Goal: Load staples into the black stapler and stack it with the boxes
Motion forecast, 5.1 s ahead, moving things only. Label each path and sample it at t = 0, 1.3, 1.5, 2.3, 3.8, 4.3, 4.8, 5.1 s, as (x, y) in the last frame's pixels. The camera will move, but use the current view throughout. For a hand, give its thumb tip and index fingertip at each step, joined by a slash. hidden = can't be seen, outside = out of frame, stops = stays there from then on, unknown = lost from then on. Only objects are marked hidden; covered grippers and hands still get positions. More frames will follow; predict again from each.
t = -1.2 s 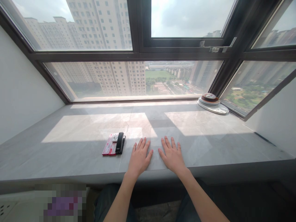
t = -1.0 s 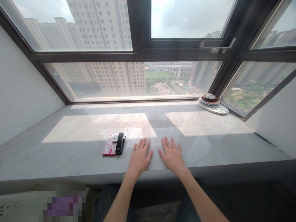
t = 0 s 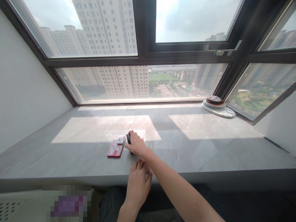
black stapler: (129, 141) (160, 142) (160, 142) (160, 142) (160, 142) (160, 142) (161, 147) (162, 146)
pink staple box: (118, 150) (120, 148) (136, 157) (163, 154) (161, 154) (161, 157) stops
strip of silver staples: hidden hidden hidden hidden (161, 152) (160, 153) (153, 149) (152, 151)
left hand: (149, 170)/(152, 161) (129, 157)/(123, 149) (135, 162)/(136, 155) (154, 159)/(155, 148) (154, 153)/(154, 150) (148, 147)/(146, 142) (151, 154)/(150, 150) (152, 154)/(150, 150)
right hand: (127, 145)/(129, 135) (181, 149)/(178, 145) (170, 155)/(168, 154) (169, 151)/(170, 152) (168, 156)/(167, 152) (159, 154)/(158, 152) (154, 150)/(152, 148) (156, 154)/(156, 151)

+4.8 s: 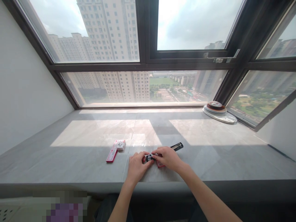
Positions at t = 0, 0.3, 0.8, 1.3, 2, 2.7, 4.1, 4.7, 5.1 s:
black stapler: (162, 154) (163, 153) (162, 153) (154, 154) (168, 155) (163, 155) stops
pink staple box: (160, 165) (160, 165) (160, 165) (160, 165) (153, 160) (159, 165) stops
pink staple box: (111, 155) (111, 155) (111, 155) (111, 155) (111, 155) (113, 155) (158, 163) stops
pink staple box: (116, 144) (116, 144) (116, 144) (116, 144) (116, 144) (116, 144) (115, 150) (157, 160) (157, 159)
left hand: (152, 160)/(150, 156) (152, 160)/(151, 156) (152, 160)/(151, 156) (149, 160)/(149, 155) (153, 168)/(155, 153) (117, 155)/(112, 150) (117, 155)/(116, 145) (164, 172)/(160, 154) (126, 141)/(125, 143)
right hand: (155, 156)/(153, 154) (156, 160)/(157, 157) (170, 148)/(169, 146) (158, 156)/(158, 154) (169, 153)/(166, 150) (164, 155)/(164, 152) (164, 155)/(163, 154) (164, 156)/(163, 154) (164, 168)/(170, 153)

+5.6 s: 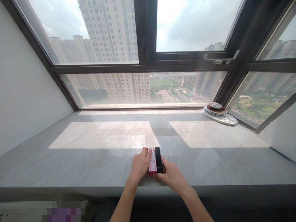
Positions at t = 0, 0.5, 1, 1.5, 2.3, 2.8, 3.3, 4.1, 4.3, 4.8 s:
black stapler: (159, 160) (191, 150) (197, 149) (197, 149) (197, 149) (197, 149) (197, 149) (197, 149) (197, 149) (184, 151)
pink staple box: (153, 173) (188, 161) (194, 160) (194, 160) (194, 160) (194, 160) (194, 160) (194, 160) (190, 160) (180, 162)
pink staple box: (153, 171) (188, 159) (193, 157) (193, 157) (193, 157) (193, 157) (193, 157) (193, 157) (189, 158) (179, 159)
pink staple box: (153, 163) (188, 152) (192, 152) (192, 152) (192, 152) (192, 152) (192, 152) (192, 152) (188, 152) (178, 153)
small white patterned box: (151, 152) (183, 144) (187, 143) (187, 143) (187, 143) (187, 143) (187, 143) (187, 143) (187, 143) (176, 145)
left hand: (149, 150)/(150, 153) (183, 143)/(179, 143) (177, 148)/(173, 143) (145, 164)/(144, 152) (146, 162)/(145, 151) unknown
right hand: (156, 174)/(156, 160) (190, 162)/(188, 156) (199, 154)/(204, 142) (159, 163)/(161, 151) (159, 164)/(161, 151) unknown

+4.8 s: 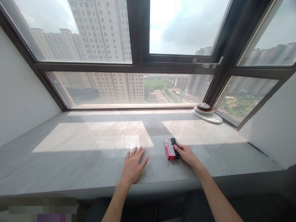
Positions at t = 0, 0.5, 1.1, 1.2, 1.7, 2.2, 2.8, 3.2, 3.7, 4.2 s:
black stapler: (175, 148) (157, 153) (159, 154) (159, 154) (159, 154) (159, 155) (152, 152) (157, 151) (160, 152) (160, 152)
pink staple box: (171, 158) hidden hidden hidden (137, 156) (143, 160) (151, 166) (153, 164) (152, 163) (148, 164)
pink staple box: (171, 156) (156, 156) (138, 156) (138, 157) (126, 146) stops
pink staple box: (170, 150) (142, 153) (139, 152) (139, 152) (120, 148) (115, 159) stops
small white patterned box: (167, 142) (142, 145) (143, 141) stops
left hand: (146, 158)/(146, 149) (145, 155)/(138, 144) (141, 154)/(138, 149) (141, 153)/(139, 150) (124, 147)/(119, 148) (144, 154)/(142, 147) (153, 169)/(153, 156) (147, 168)/(148, 158) (147, 168)/(148, 162) (146, 168)/(147, 161)
right hand: (174, 146)/(172, 148) (157, 150)/(156, 151) (159, 152)/(159, 151) (159, 152)/(159, 152) (160, 152)/(159, 151) (160, 152)/(161, 148) (149, 153)/(147, 149) (173, 142)/(169, 142) (158, 159)/(160, 165) (147, 154)/(148, 154)

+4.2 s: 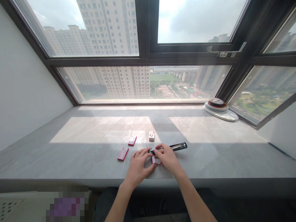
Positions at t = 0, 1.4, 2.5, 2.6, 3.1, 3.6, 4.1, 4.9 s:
black stapler: (168, 149) (169, 150) (158, 149) (158, 149) (159, 149) (163, 150) (127, 149) (124, 145)
pink staple box: (156, 160) (162, 159) (134, 156) (129, 155) (140, 149) hidden hidden (117, 150)
pink staple box: (132, 141) (132, 141) (132, 141) (132, 141) (135, 138) (146, 139) (119, 141) (115, 139)
pink staple box: (123, 154) (123, 154) (124, 156) (124, 156) hidden hidden hidden (111, 150)
small white patterned box: (152, 136) (152, 136) (152, 136) (152, 136) (152, 136) (152, 141) (123, 142) (120, 139)
left hand: (154, 164)/(155, 158) (157, 158)/(157, 154) (136, 157)/(133, 158) (131, 156)/(128, 157) (141, 148)/(138, 137) (156, 147)/(155, 138) (122, 150)/(126, 143) (145, 150)/(146, 140)
right hand: (155, 150)/(155, 150) (179, 151)/(179, 150) (159, 151)/(162, 148) (160, 150)/(162, 148) (161, 150)/(162, 148) (164, 146)/(161, 145) (128, 146)/(128, 143) (165, 150)/(163, 141)

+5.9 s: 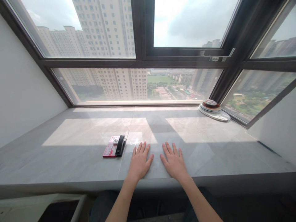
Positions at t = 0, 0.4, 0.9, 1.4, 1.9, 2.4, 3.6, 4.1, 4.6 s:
black stapler: (121, 146) (121, 146) (121, 146) (121, 146) (121, 146) (120, 145) (159, 146) stops
pink staple box: (114, 151) (114, 151) (114, 151) (114, 151) (114, 151) (114, 151) (113, 150) (130, 160) (159, 160)

